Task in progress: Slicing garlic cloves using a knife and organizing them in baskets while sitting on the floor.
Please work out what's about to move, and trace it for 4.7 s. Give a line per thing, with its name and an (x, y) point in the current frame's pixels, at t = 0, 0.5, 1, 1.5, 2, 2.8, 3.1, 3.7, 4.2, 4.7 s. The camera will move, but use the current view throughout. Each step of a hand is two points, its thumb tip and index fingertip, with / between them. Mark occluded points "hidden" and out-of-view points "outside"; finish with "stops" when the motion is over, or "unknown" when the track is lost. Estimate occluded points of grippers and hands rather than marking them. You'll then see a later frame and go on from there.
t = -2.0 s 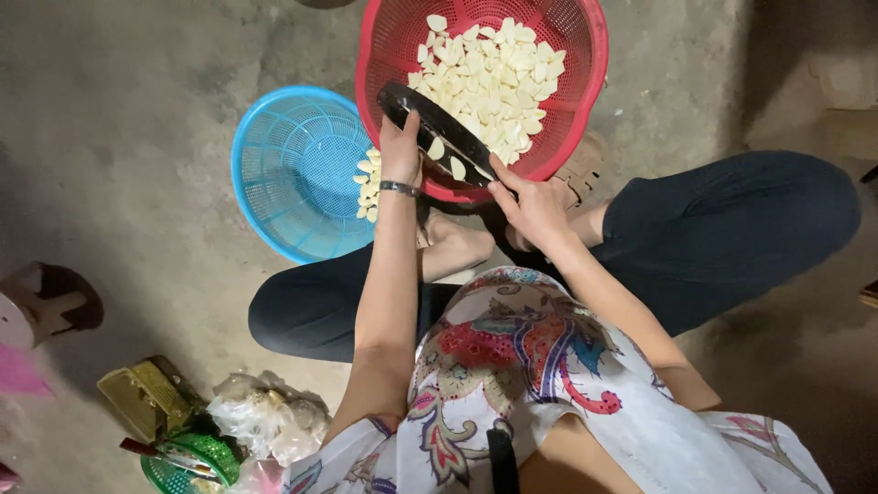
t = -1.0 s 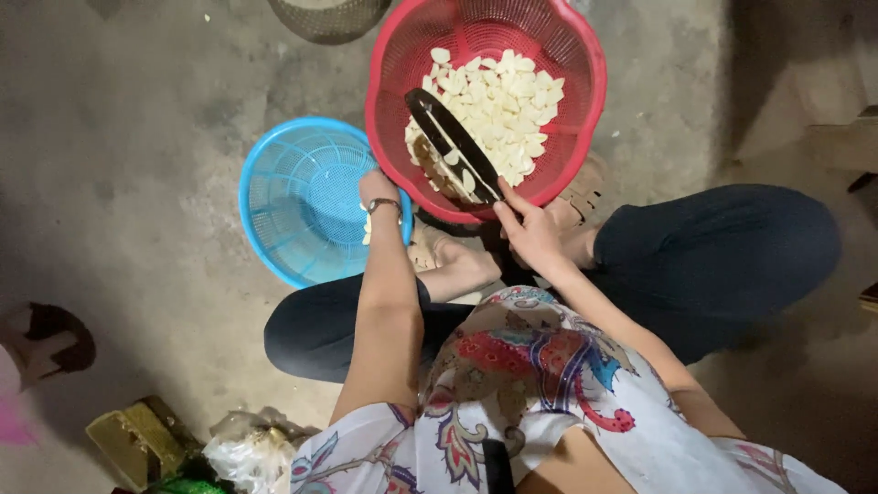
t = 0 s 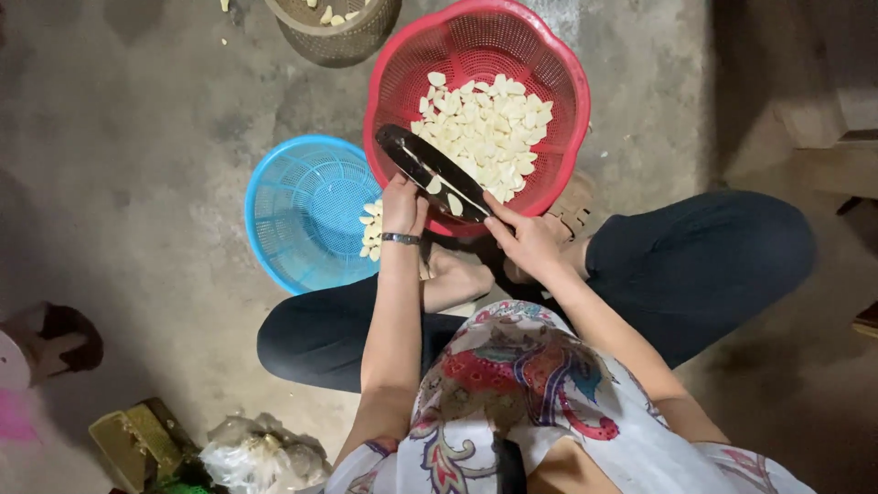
dark slotted slicing knife: (436, 173) (439, 172) (455, 153) (447, 163) (444, 170) (472, 152) (467, 159) (441, 169) (477, 139) (465, 146)
peeled garlic clove: hidden hidden hidden hidden hidden hidden hidden (388, 175) (409, 153) (417, 146)
left hand: (421, 176)/(418, 164) (422, 173)/(419, 164) (437, 175)/(435, 168) (417, 147)/(409, 143) (419, 150)/(405, 140) (373, 204)/(361, 203) (384, 208)/(376, 202) (368, 180)/(364, 170) (406, 158)/(412, 147) (416, 155)/(409, 135)
right hand: (490, 225)/(483, 197) (492, 226)/(487, 200) (499, 214)/(494, 189) (495, 219)/(492, 192) (495, 222)/(492, 197) (515, 215)/(516, 190) (510, 216)/(511, 192) (489, 223)/(487, 198) (510, 208)/(513, 185) (504, 210)/(504, 187)

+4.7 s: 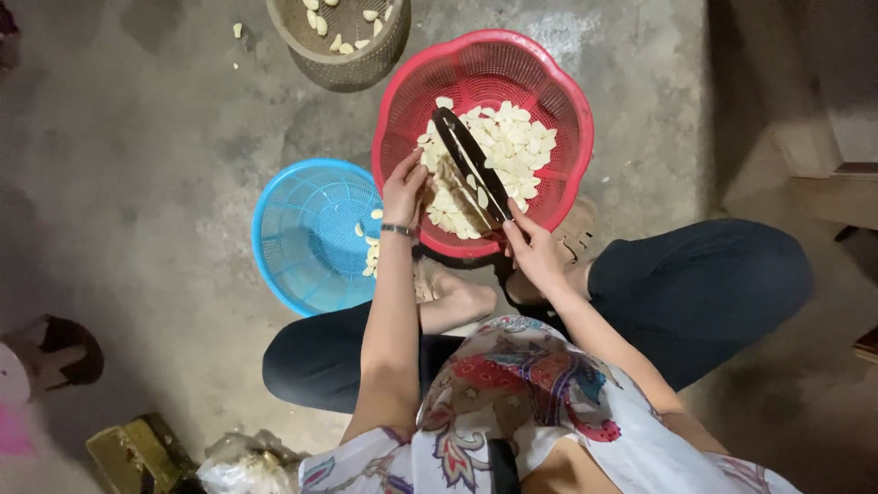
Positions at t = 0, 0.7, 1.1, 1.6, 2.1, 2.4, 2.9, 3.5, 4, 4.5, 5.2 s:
dark slotted slicing knife: (472, 162) (454, 164) (454, 166) (447, 174) (449, 175) (446, 178) (446, 180) (449, 176) (457, 171) (487, 155) (472, 169)
peeled garlic clove: (424, 161) (444, 187) (443, 184) hidden hidden hidden hidden hidden hidden hidden hidden
left hand: (423, 169)/(416, 151) (439, 191)/(438, 181) (437, 188)/(436, 179) (402, 159)/(416, 159) (424, 164)/(407, 158) (418, 161)/(399, 144) (416, 152)/(395, 144) (422, 157)/(393, 148) (480, 181)/(486, 161) (356, 216)/(335, 209) (379, 216)/(371, 212)
right hand: (509, 225)/(509, 203) (496, 223)/(493, 198) (497, 226)/(496, 201) (494, 228)/(492, 203) (494, 229)/(491, 203) (494, 231)/(490, 206) (496, 233)/(491, 210) (497, 231)/(494, 203) (500, 226)/(505, 192) (516, 219)/(531, 188) (505, 228)/(516, 199)

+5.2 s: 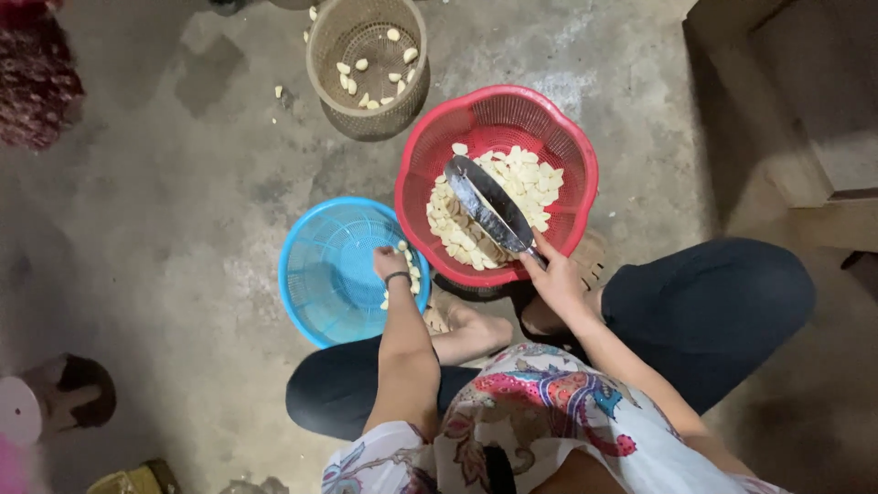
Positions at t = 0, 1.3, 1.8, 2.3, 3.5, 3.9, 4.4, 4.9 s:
dark slotted slicing knife: (490, 203) (456, 219) (456, 217) (455, 218) (482, 206) (480, 208) (446, 224) (458, 214)
left hand: (396, 250)/(389, 245) (432, 234)/(431, 235) (430, 208)/(412, 203) (429, 205)/(417, 197) (409, 249)/(401, 248) (407, 237)/(404, 233) (425, 221)/(419, 212) (443, 222)/(437, 213)
right hand: (521, 258)/(531, 231) (504, 269)/(498, 246) (502, 266)/(498, 243) (503, 267)/(499, 244) (519, 261)/(519, 239) (517, 262)/(517, 239) (495, 273)/(487, 250) (503, 268)/(500, 245)

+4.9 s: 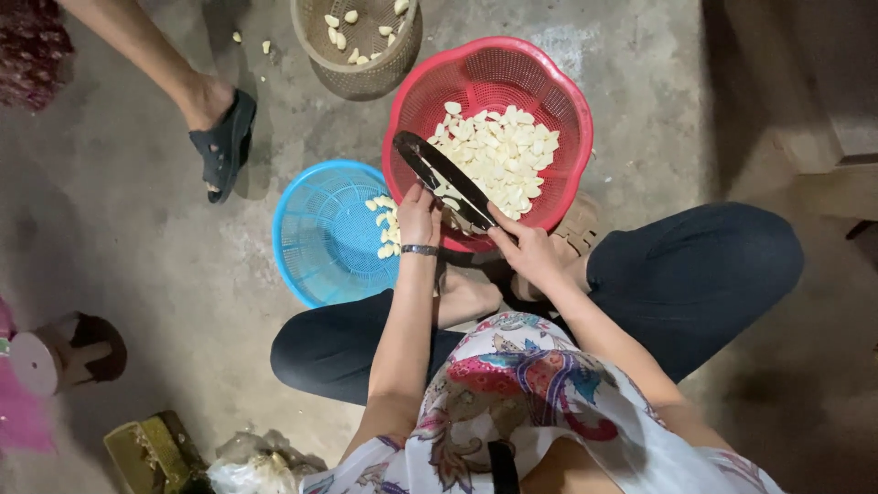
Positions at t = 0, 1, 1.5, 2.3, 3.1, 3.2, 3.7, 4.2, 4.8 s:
dark slotted slicing knife: (446, 178) (446, 182) (445, 184) (447, 185) (462, 172) (466, 167) (489, 164) (483, 164) (436, 186)
left hand: (433, 188)/(427, 178) (432, 184)/(430, 183) (424, 174)/(413, 169) (425, 170)/(412, 164) (464, 174)/(456, 159) (479, 185)/(476, 175) (395, 215)/(385, 195) (399, 208)/(399, 206) (424, 195)/(422, 186)
right hand: (493, 234)/(490, 210) (497, 232)/(493, 207) (496, 234)/(491, 209) (499, 233)/(492, 207) (504, 225)/(500, 198) (508, 222)/(505, 194) (518, 227)/(529, 195) (514, 223)/(523, 193) (486, 240)/(483, 210)

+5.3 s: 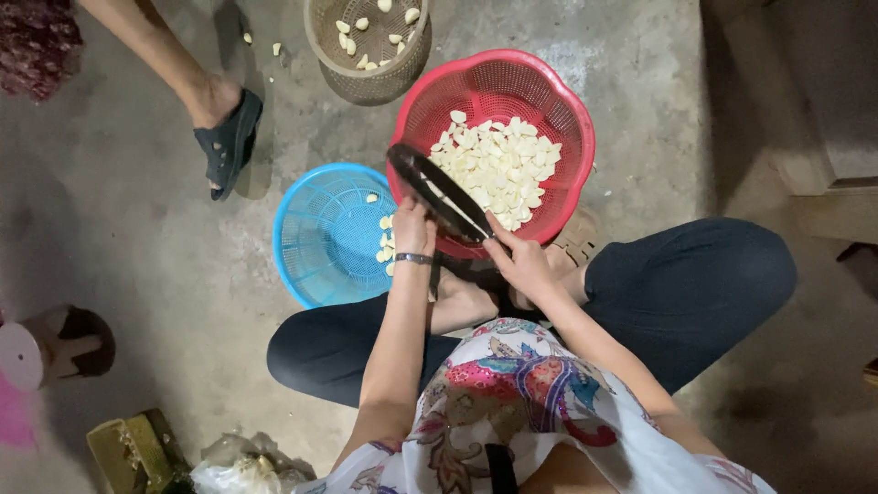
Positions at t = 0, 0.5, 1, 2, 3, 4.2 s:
dark slotted slicing knife: (440, 192) (458, 173) (457, 176) (448, 191) (486, 177) (440, 191)
left hand: (428, 201)/(423, 193) (449, 201)/(446, 191) (448, 202)/(444, 196) (420, 174)/(407, 162) (433, 209)/(443, 194) (422, 195)/(419, 188)
right hand: (487, 247)/(485, 218) (494, 232)/(495, 206) (495, 234)/(495, 208) (494, 243)/(494, 216) (514, 233)/(520, 210) (487, 245)/(486, 215)

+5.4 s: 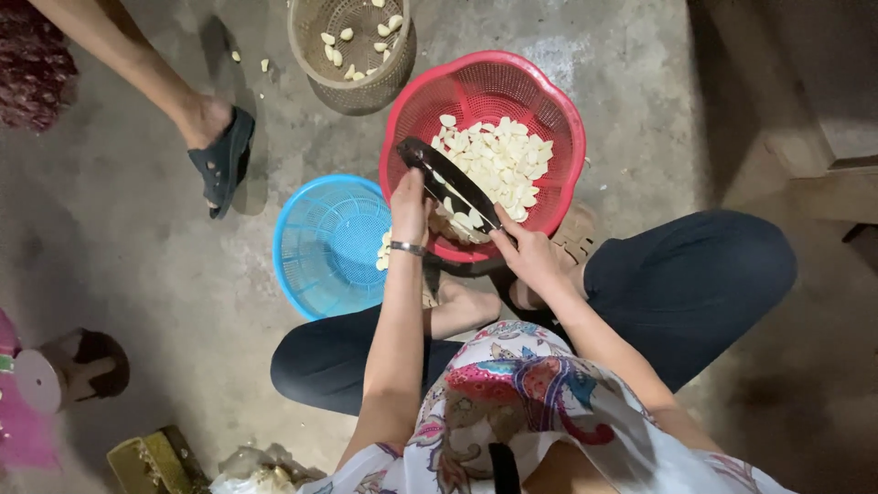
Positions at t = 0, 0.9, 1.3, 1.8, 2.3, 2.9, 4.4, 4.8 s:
dark slotted slicing knife: (450, 182) (461, 179) (461, 222) (471, 193) (432, 205) (431, 209) (441, 194) (482, 177)
left hand: (435, 184)/(418, 170) (428, 174)/(406, 163) (394, 233)/(379, 225) (415, 246)/(408, 239) (405, 206)/(400, 197) (412, 205)/(407, 201) (422, 188)/(403, 175) (377, 213)/(358, 197)
right hand: (495, 237)/(494, 210) (502, 234)/(503, 203) (506, 255)/(493, 227) (504, 242)/(510, 209) (485, 251)/(479, 223) (484, 255)/(480, 228) (489, 242)/(487, 215) (516, 235)/(521, 212)

